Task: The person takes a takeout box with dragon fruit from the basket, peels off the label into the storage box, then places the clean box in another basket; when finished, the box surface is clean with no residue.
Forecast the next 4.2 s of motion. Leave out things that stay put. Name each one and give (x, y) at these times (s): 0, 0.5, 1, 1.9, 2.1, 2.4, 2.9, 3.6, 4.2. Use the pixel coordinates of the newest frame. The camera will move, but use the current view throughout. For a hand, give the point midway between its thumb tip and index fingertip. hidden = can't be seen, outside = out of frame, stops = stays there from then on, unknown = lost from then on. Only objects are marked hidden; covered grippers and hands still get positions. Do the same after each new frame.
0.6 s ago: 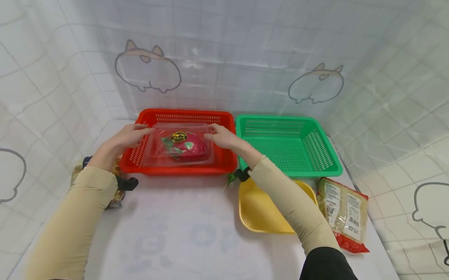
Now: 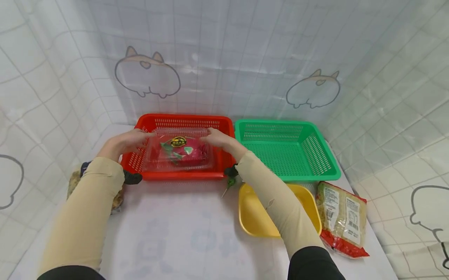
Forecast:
left hand: (149, 137) (145, 139) (147, 142) (149, 144) (150, 144) (149, 143) (149, 142) (144, 129) (137, 127)
right hand: (197, 134) (198, 135) (200, 136) (200, 134) (200, 134) (200, 133) (200, 132) (204, 127) (205, 125)

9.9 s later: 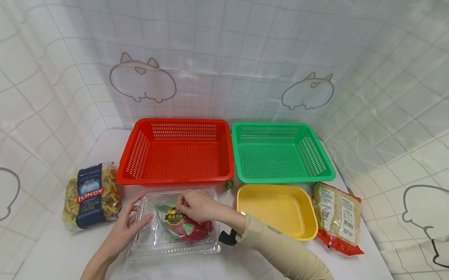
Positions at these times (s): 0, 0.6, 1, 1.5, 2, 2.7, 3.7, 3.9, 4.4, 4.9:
round black and yellow sticker label: (174, 216) (174, 216) (176, 215) (179, 213) (189, 214) (215, 211) (241, 204) (244, 206) (249, 208) (249, 210)
right hand: (171, 210) (172, 211) (174, 211) (179, 209) (187, 208) (206, 206) (237, 202) (242, 205) (246, 208) (246, 210)

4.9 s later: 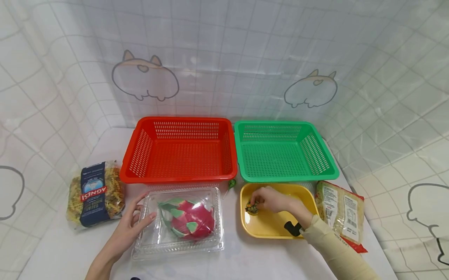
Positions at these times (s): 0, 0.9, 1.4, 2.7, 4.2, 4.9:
right hand: (250, 208) (242, 209) (248, 208) (255, 206) (206, 203) (206, 200)

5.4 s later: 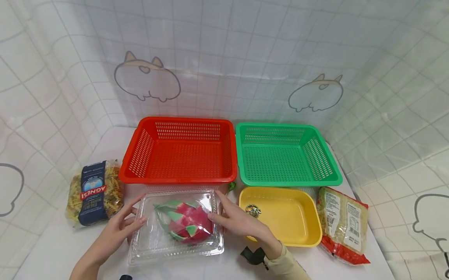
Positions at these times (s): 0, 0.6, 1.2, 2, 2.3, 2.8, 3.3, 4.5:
clear plastic takeout box with dragon fruit: (177, 224) (181, 222) (198, 213) (223, 195) (232, 189) (241, 181) (248, 176) (268, 162)
left hand: (136, 208) (137, 206) (152, 194) (179, 177) (188, 171) (199, 164) (209, 157) (229, 142)
right hand: (204, 204) (211, 200) (229, 191) (255, 178) (263, 173) (273, 167) (279, 163) (296, 151)

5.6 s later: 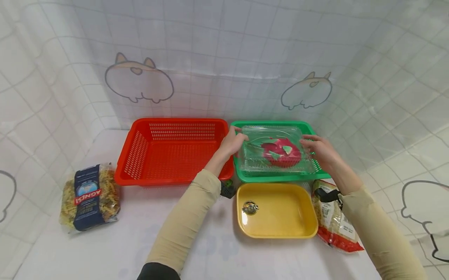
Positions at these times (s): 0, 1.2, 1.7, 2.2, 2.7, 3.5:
left hand: (239, 133) (245, 140) stops
right hand: (297, 137) (296, 143) (293, 147) (292, 144) stops

